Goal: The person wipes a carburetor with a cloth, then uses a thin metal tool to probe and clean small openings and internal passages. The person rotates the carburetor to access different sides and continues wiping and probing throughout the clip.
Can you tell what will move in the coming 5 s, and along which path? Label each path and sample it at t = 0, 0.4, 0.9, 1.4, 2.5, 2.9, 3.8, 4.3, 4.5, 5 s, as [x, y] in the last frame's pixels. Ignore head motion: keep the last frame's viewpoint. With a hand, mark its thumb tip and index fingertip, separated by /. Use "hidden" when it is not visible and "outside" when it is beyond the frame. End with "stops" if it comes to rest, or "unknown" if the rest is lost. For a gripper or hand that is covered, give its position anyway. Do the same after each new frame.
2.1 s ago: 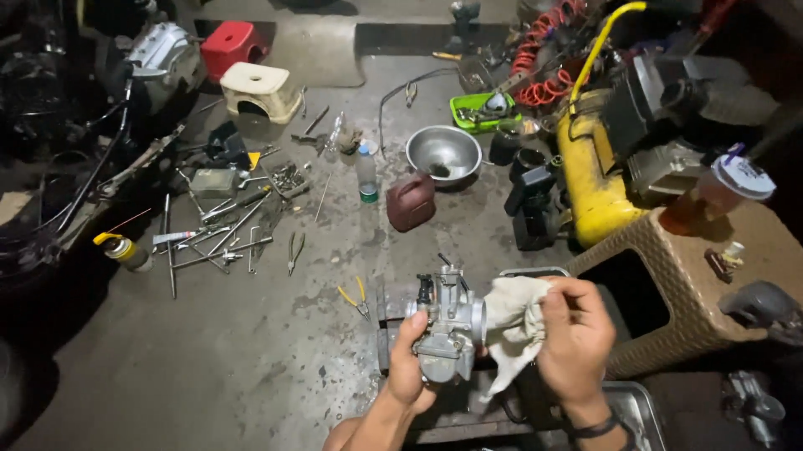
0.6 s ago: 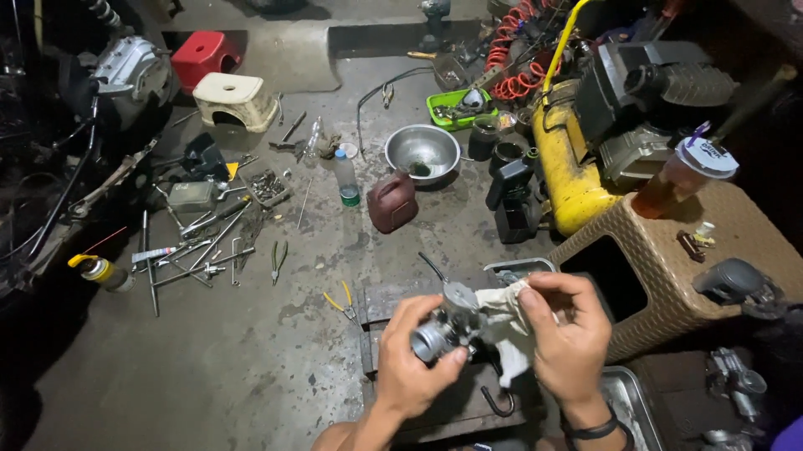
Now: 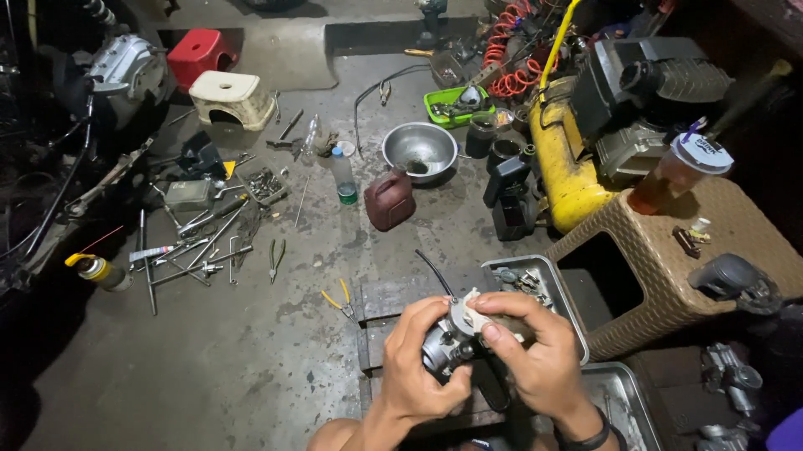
silver carburetor: [449, 338] [440, 343] [452, 349] [407, 359] [391, 368] [387, 368] [372, 351] [394, 369] [389, 364] [388, 359]
white cloth: [483, 321] [465, 318] [483, 333] [441, 362] [439, 401] [438, 417] [432, 388] [436, 435] [430, 427] [485, 386]
left hand: [465, 362]/[448, 307] [458, 349]/[443, 310] [475, 359]/[450, 324] [400, 382]/[396, 340] [398, 394]/[380, 359] [390, 387]/[377, 356] [392, 364]/[372, 336] [418, 398]/[392, 343] [411, 391]/[385, 340] [404, 387]/[373, 339]
right hand: [487, 327]/[480, 309] [471, 342]/[460, 323] [487, 345]/[485, 329] [449, 345]/[435, 337] [423, 386]/[421, 381] [413, 373]/[419, 367] [433, 377]/[427, 359] [423, 374]/[412, 359] [428, 377]/[404, 356] [506, 341]/[488, 346]

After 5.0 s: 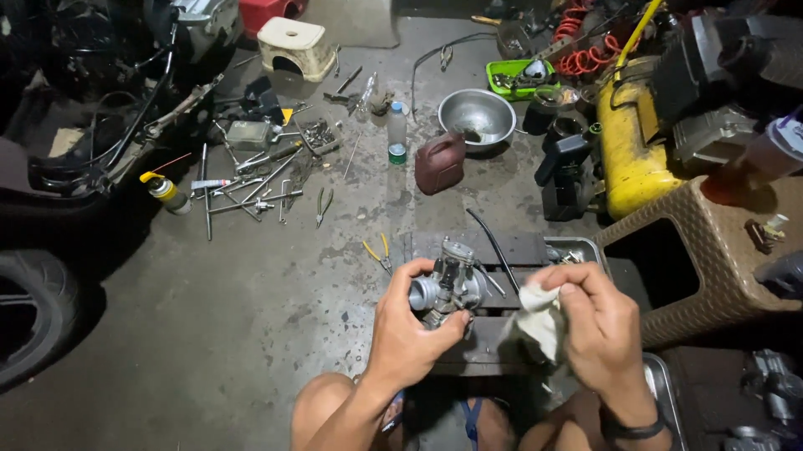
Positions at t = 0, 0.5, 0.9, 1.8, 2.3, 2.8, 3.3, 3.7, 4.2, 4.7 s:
silver carburetor: [447, 288] [455, 291] [446, 285] [492, 293] [464, 262] [427, 293] [422, 290] [432, 289] [431, 286] [436, 283]
white cloth: [540, 326] [485, 317] [494, 324] [562, 328] [505, 375] [495, 327] [457, 312] [477, 341] hidden hidden
left hand: [461, 314]/[434, 269] [452, 315]/[443, 276] [451, 304]/[436, 272] [476, 303]/[490, 307] [429, 286]/[406, 235] [397, 264]/[447, 270] [409, 268]/[415, 258] [426, 278]/[415, 243] [424, 271]/[412, 242] [423, 258]/[416, 239]
right hand: [568, 286]/[547, 290] [475, 311]/[472, 305] [501, 315]/[501, 307] [551, 298]/[546, 266] [512, 291]/[503, 283] [497, 313]/[498, 294] [455, 335]/[437, 310] [456, 322]/[464, 309] [452, 322]/[448, 314] [456, 315]/[454, 313]

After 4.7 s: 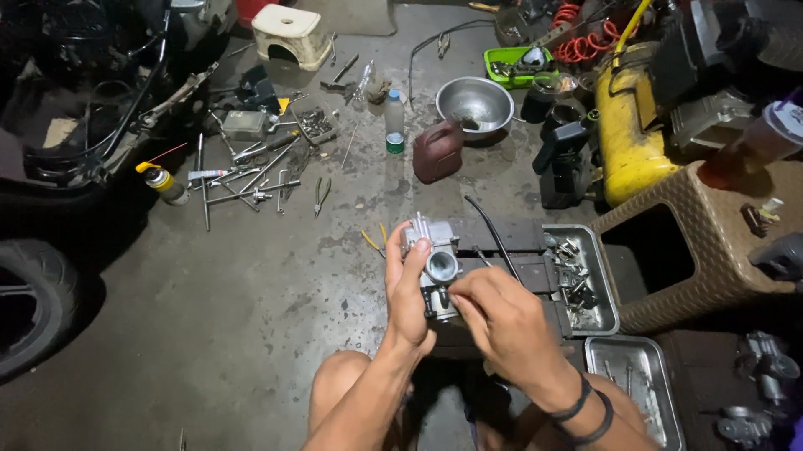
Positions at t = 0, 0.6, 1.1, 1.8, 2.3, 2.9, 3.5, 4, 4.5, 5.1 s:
silver carburetor: [435, 267] [435, 271] [427, 265] [421, 250] [426, 250] [427, 252] [432, 252] [436, 254] [423, 249] [435, 245]
white cloth: hidden [478, 325] [470, 297] [451, 287] [475, 344] [485, 361] [485, 351] [491, 348] [524, 283] [479, 286]
left hand: [422, 242]/[415, 224] [417, 247]/[408, 222] [405, 234]/[412, 234] [409, 235]/[392, 215] [419, 241]/[392, 217] [421, 247]/[390, 220] [433, 254]/[396, 222] [436, 258]/[398, 222] [379, 230]/[434, 209] [399, 223]/[465, 217]
right hand: [455, 297]/[453, 295] [466, 285]/[471, 285] [456, 285]/[457, 278] [464, 296]/[461, 285] [461, 301]/[482, 313] [468, 291]/[486, 304] [471, 295]/[487, 308] [476, 295]/[497, 305] [541, 267]/[537, 255] [476, 257]/[474, 253]

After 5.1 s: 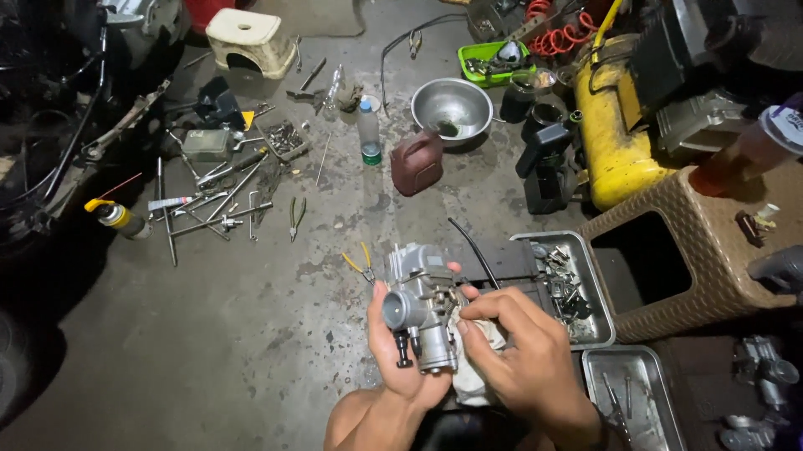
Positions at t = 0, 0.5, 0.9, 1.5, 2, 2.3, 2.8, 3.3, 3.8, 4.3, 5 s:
silver carburetor: [420, 307] [416, 305] [425, 312] [414, 314] [402, 308] [352, 282] [376, 278] [385, 277] [404, 289] [407, 298] [381, 291]
white cloth: [473, 356] [487, 374] [510, 369] [507, 397] [485, 400] [557, 297] [503, 297] [522, 288] stops
left hand: [377, 283]/[451, 272] [374, 279]/[454, 271] [383, 296]/[459, 275] [364, 295]/[445, 273] [355, 298]/[422, 265] [306, 277]/[347, 246] [351, 265]/[352, 246] [360, 271]/[338, 241] [383, 279]/[376, 240] [383, 285]/[382, 249] [356, 276]/[361, 254]
right hand: [467, 324]/[465, 319] [467, 351]/[465, 343] [470, 336]/[464, 322] [507, 353]/[491, 334] [478, 346]/[462, 342] [613, 259]/[618, 246] [491, 278]/[500, 263] [490, 306]/[490, 310] [476, 308]/[486, 306] [474, 306]/[482, 304] [474, 306]/[466, 283]

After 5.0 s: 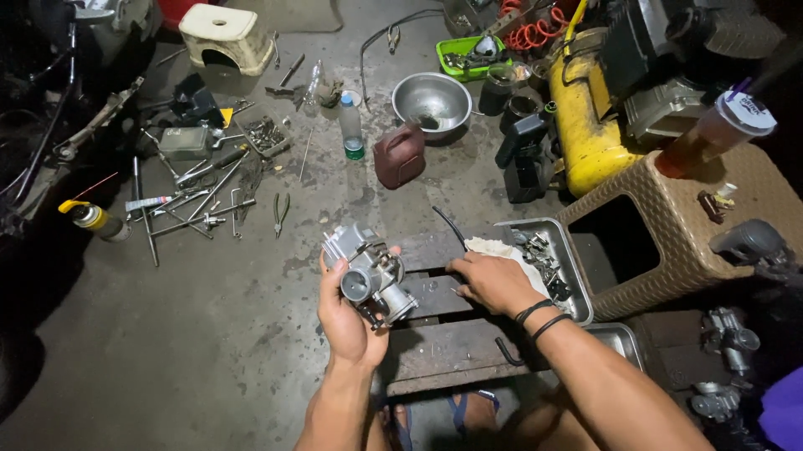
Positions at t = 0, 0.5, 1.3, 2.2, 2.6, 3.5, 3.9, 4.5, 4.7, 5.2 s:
silver carburetor: [368, 276] [360, 285] [360, 294] [421, 301] [432, 314] [432, 328] stops
thin metal needle tool: [453, 291] [440, 278] hidden [459, 277] [450, 287] [450, 297] [465, 307] [463, 310] [471, 310] [501, 304]
left hand: [343, 261]/[347, 241] [339, 269]/[336, 245] [340, 274]/[340, 250] [394, 274]/[423, 261] [392, 278]/[414, 244] [403, 293]/[429, 264] [405, 294]/[431, 269] [412, 294]/[435, 268] [416, 293]/[437, 268] [413, 294]/[446, 269]
right hand: [459, 291]/[451, 269] [448, 275]/[447, 273] [441, 261]/[450, 265] [478, 295]/[468, 288] [482, 306]/[477, 304] [470, 337]/[471, 327] [477, 331]/[473, 329] [472, 332]/[473, 334] [474, 334]/[474, 334] [497, 327]/[490, 323]

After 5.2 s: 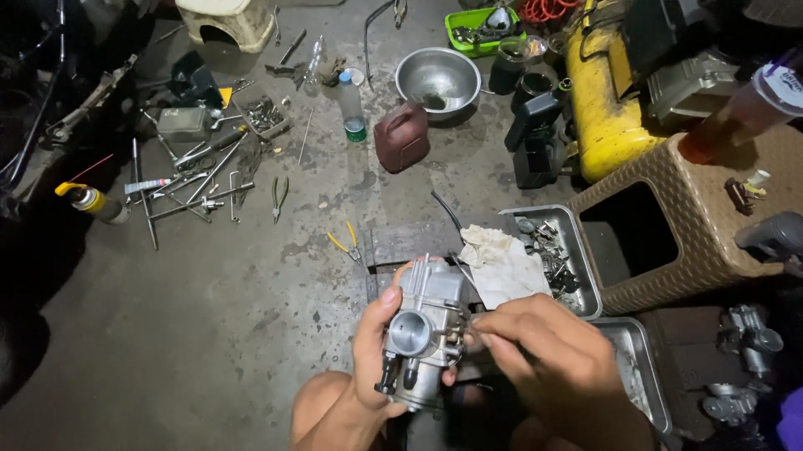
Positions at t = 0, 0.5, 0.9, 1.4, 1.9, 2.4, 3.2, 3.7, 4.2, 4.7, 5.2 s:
silver carburetor: [422, 331] [431, 330] [436, 334] [443, 338] [447, 341] [450, 339] [453, 341] [455, 343] [453, 342] [440, 332] [427, 340]
thin metal needle tool: [465, 327] [478, 335] [476, 339] [477, 344] [483, 345] [485, 345] [486, 342] [491, 341] [491, 338] [493, 324] [494, 340]
left hand: [399, 290]/[437, 263] [408, 290]/[441, 264] [415, 295]/[443, 266] [420, 297]/[444, 268] [426, 298]/[452, 270] [428, 298]/[454, 269] [427, 299]/[451, 269] [429, 302]/[452, 273] [429, 303]/[452, 272] [414, 283]/[463, 277] [393, 282]/[454, 258]
right hand: [486, 332]/[478, 327] [491, 340]/[494, 318] [485, 343]/[484, 325] [486, 345]/[493, 326] [495, 347]/[501, 332] [495, 347]/[505, 334] [493, 339]/[502, 332] [503, 344]/[509, 331] [509, 347]/[517, 343] [513, 330]/[509, 328] [521, 342]/[510, 342]

